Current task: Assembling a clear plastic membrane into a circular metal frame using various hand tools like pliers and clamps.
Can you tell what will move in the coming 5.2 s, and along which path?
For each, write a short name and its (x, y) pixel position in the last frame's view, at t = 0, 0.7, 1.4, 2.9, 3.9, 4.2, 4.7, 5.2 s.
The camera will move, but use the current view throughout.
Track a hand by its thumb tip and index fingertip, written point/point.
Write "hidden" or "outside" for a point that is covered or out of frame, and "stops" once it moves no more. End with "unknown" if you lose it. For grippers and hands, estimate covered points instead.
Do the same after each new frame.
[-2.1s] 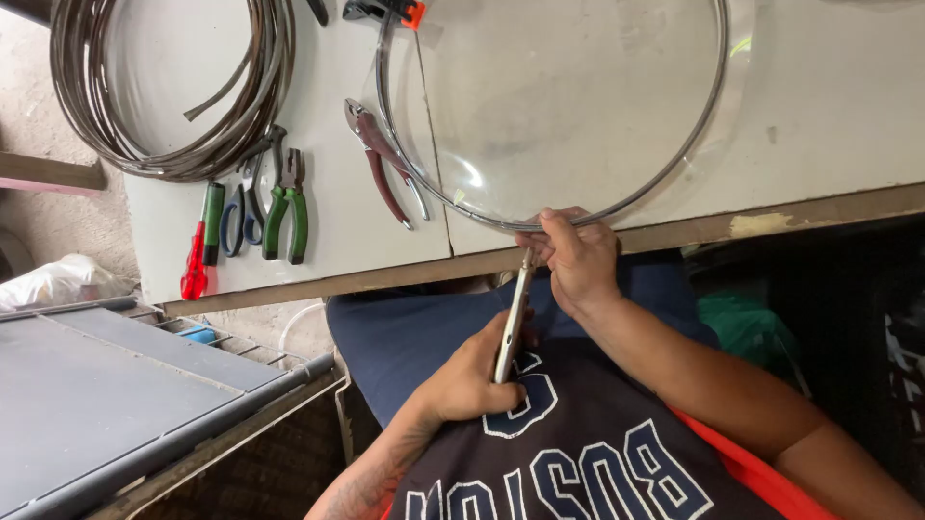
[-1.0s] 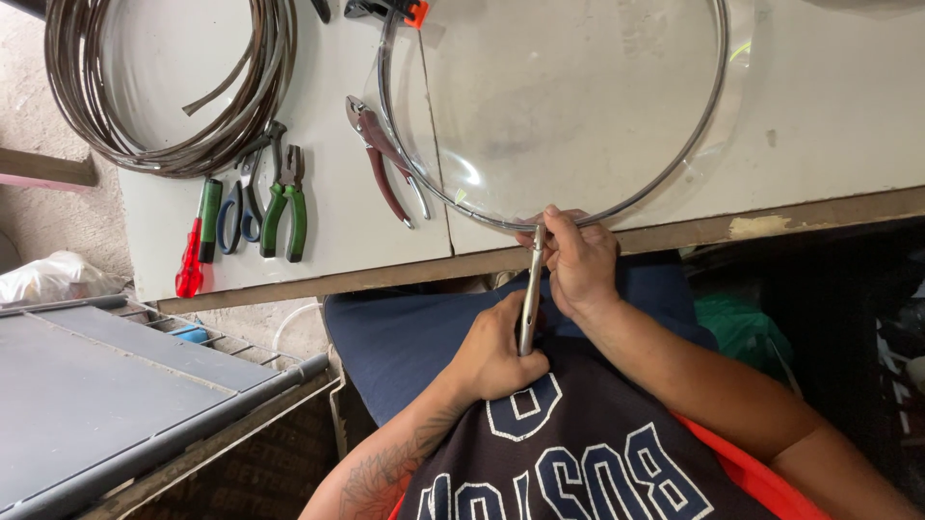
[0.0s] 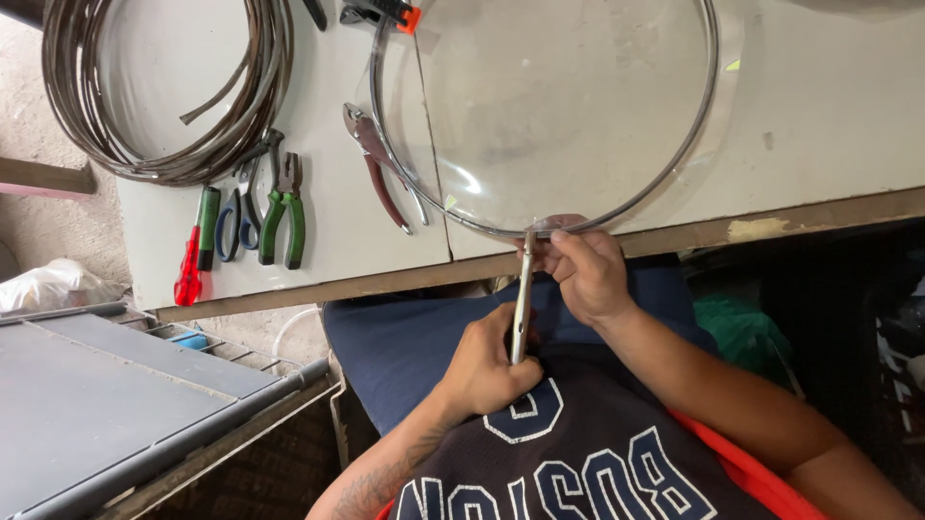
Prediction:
silver locking pliers: (523, 296) (516, 303) (497, 304) (419, 296) (350, 220) stops
green-handled pliers: (285, 207) (285, 207) (285, 207) (285, 207) (285, 207) (287, 193) (320, 240) (519, 300)
left hand: (530, 364)/(532, 323) (527, 369)/(526, 321) (509, 368)/(506, 317) (437, 365)/(438, 308) (382, 264)/(323, 234) (309, 229)/(270, 218) (363, 266)/(361, 274) (539, 355)/(539, 333)
right hand: (539, 218)/(544, 247) (535, 226)/(539, 244) (539, 226)/(537, 249) (553, 223)/(553, 235) (562, 212)/(566, 227) (563, 212)/(567, 229) (553, 211)/(555, 228) (549, 212)/(550, 230)

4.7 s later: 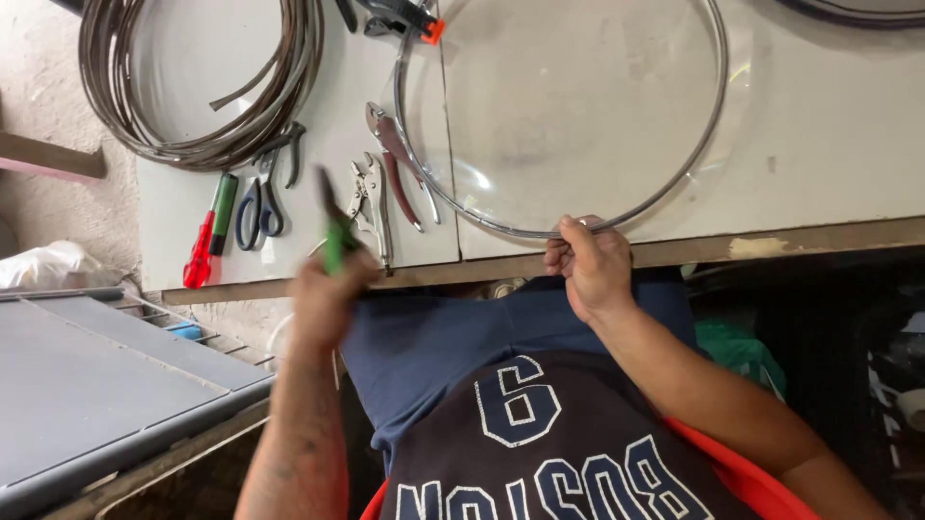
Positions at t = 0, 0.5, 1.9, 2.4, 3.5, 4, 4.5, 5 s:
metal ring with clear plastic membrane: (561, 94) (557, 97) (550, 103) (549, 103) (550, 104) (552, 105) (557, 104) (589, 92)
green-handled pliers: (335, 231) (525, 301) (521, 297) (521, 307) (529, 309) (531, 308) (537, 306) (570, 300)
left hand: (375, 259)/(372, 267) (542, 354)/(543, 335) (541, 336)/(536, 343) (535, 353)/(540, 334) (560, 351)/(540, 335) (557, 353)/(554, 344) (558, 352)/(555, 348) (583, 350)/(579, 343)
right hand: (563, 218)/(563, 234) (558, 219)/(558, 236) (547, 241)/(545, 240) (543, 230)/(546, 243) (539, 231)/(543, 246) (542, 232)/(544, 244) (550, 229)/(548, 241) (597, 225)/(594, 235)

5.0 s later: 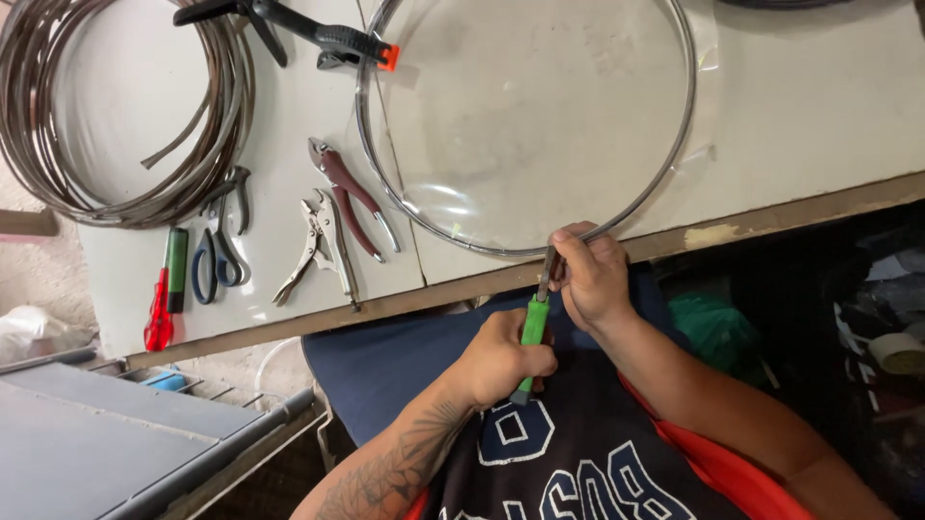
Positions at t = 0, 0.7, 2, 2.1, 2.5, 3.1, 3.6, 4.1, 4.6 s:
metal ring with clear plastic membrane: (526, 104) (517, 68) (511, 45) stops
green-handled pliers: (536, 315) (487, 323) (522, 268) (526, 269) (522, 274) (523, 282) (525, 281) (522, 281) (517, 282)
left hand: (555, 364)/(551, 356) (501, 379)/(497, 349) (540, 309)/(537, 316) (548, 307)/(542, 311) (546, 306)/(540, 317) (553, 320)/(544, 305) (553, 318)/(550, 302) (546, 324)/(541, 312) (545, 321)/(535, 305)
right hand: (554, 234)/(553, 244) (551, 200)/(552, 209) (534, 189)/(532, 208) (534, 190)/(530, 212) (530, 195)/(526, 209) (528, 194)/(527, 224) (529, 194)/(526, 224) (528, 196)/(530, 232) (524, 206)/(527, 218)

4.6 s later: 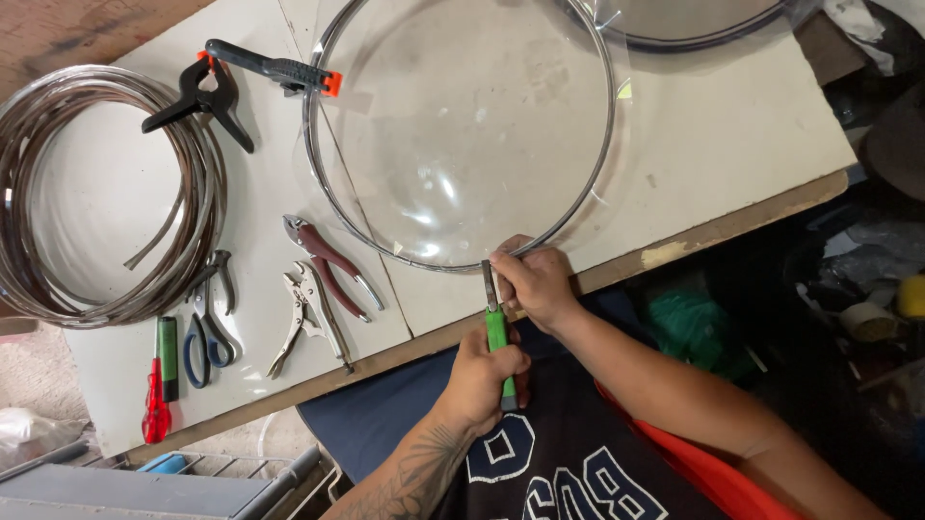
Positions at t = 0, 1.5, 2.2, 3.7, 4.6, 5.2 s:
silver locking pliers: (308, 313) (308, 313) (308, 313) (305, 317) (275, 380) (324, 422)
green-handled pliers: (496, 328) (488, 332) (446, 376) (254, 323) stops
left hand: (527, 359)/(515, 345) (528, 338)/(524, 346) (457, 414)/(448, 399) (325, 366)/(278, 335) (291, 420)/(292, 436) (329, 517)/(385, 397)

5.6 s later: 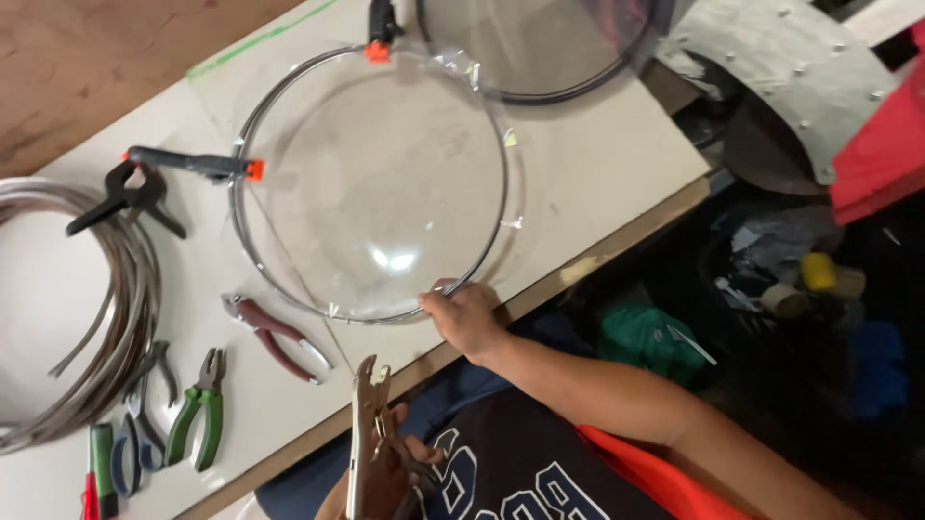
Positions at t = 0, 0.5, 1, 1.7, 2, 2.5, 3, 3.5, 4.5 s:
silver locking pliers: (369, 430) (403, 413) (403, 408) (416, 406) (424, 392) (430, 374) (430, 376) (429, 377) (430, 369)
left hand: (371, 450)/(400, 411) (450, 436)/(437, 417) (415, 419)/(441, 418) (447, 474)/(447, 403) (455, 452)/(449, 389) (462, 432)/(451, 399) (461, 431)/(449, 407) (459, 431)/(456, 400) (462, 422)/(456, 399)
right hand: (422, 293)/(447, 323) (431, 287)/(460, 311) (428, 287)/(454, 310) (431, 288)/(445, 313) (428, 289)/(440, 309) (428, 293)/(446, 311) (429, 295)/(450, 312) (428, 295)/(447, 313) (487, 377)/(481, 360)

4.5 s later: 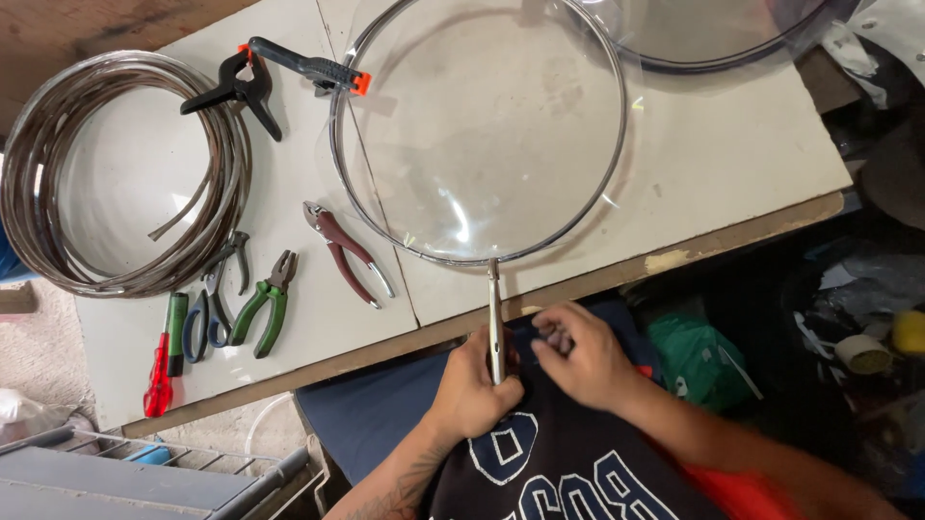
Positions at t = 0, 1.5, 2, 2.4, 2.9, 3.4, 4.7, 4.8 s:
metal ring with clear plastic membrane: (480, 120) (498, 121) (499, 119) (503, 120) (508, 120) (509, 123) (514, 149) (515, 148)
silver locking pliers: (496, 321) (538, 320) (552, 321) (570, 322) (575, 321) (573, 322) (610, 368) (611, 363)
maroon-handled pliers: (343, 244) (343, 244) (343, 244) (343, 244) (343, 244) (339, 232) (507, 333) (507, 330)
left hand: (509, 381)/(506, 358) (358, 264)/(350, 270) (501, 258)/(499, 255) (513, 265)/(512, 262) (515, 296)/(507, 282) (374, 276)/(341, 261) (496, 367)/(513, 334) (490, 362)/(514, 337)
right hand: (539, 345)/(536, 327) (531, 375)/(528, 341) (539, 373)/(538, 356) (556, 374)/(558, 359) (563, 372)/(563, 357) (561, 371)/(560, 352) (600, 424)/(604, 410) (603, 423)/(605, 410)

